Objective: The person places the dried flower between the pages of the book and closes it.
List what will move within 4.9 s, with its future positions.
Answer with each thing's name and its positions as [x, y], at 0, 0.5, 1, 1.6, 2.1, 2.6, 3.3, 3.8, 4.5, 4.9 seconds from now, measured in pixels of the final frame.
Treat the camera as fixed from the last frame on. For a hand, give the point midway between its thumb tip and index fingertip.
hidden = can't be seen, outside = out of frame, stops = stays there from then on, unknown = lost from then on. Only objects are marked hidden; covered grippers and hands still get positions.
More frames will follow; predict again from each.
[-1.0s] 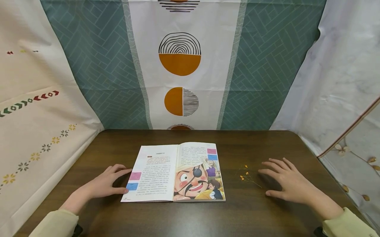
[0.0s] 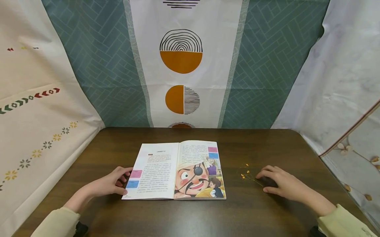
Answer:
dried sprig with several yellow flowers: [246, 176] [247, 176] [246, 179] [247, 185] [246, 183] [245, 182] [231, 162] [209, 156] [181, 152] [170, 153]
right hand: [258, 186] [257, 186] [259, 187] [260, 185] [260, 182] [255, 179] [241, 162] [219, 152] [190, 150] [178, 150]

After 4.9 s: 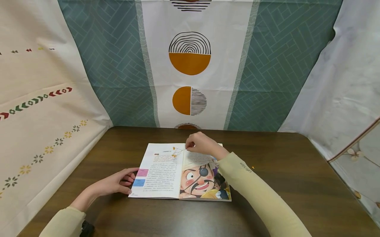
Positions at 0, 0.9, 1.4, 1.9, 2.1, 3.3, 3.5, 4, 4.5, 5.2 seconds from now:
dried sprig with several yellow flowers: [176, 153] [160, 154] [161, 155] stops
right hand: [184, 150] [168, 153] [169, 156] [169, 157] [170, 156] [181, 157] [186, 163] [197, 178] [204, 191] [213, 190]

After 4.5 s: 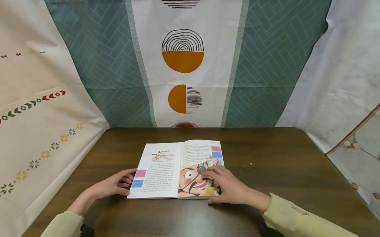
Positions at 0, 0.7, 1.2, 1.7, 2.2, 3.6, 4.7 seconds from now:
right hand: [202, 189] [210, 187] [215, 188] [218, 188] [224, 184] [204, 162] [162, 154]

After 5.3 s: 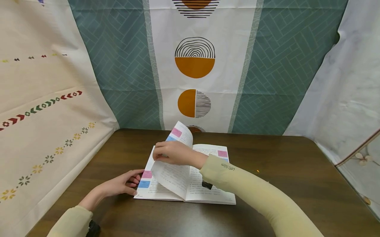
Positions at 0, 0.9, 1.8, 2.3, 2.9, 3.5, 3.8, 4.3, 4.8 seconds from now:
right hand: [154, 161] [150, 165] [156, 158] [154, 160] [150, 167] [149, 173] [149, 175] [154, 175] [165, 175]

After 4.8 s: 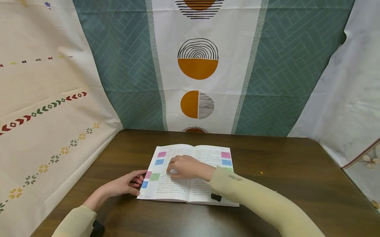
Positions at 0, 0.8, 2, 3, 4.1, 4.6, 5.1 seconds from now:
dried stem with a single yellow flower: [262, 174] [262, 174] [262, 174] [262, 174] hidden [254, 170] [254, 171]
left hand: [142, 183] [143, 182] [171, 179] [160, 195] [154, 195] stops
right hand: [167, 176] [201, 173] [253, 173] [262, 174] [253, 179] [254, 181] [262, 181]

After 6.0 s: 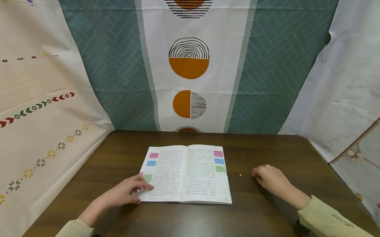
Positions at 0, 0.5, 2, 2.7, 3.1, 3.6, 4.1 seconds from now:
dried stem with a single yellow flower: [242, 175] [243, 175] [243, 181] [244, 176] [239, 166] [226, 162] [210, 159]
right hand: [255, 178] [254, 182] [257, 183] [258, 181] [253, 173] [238, 166] [221, 159]

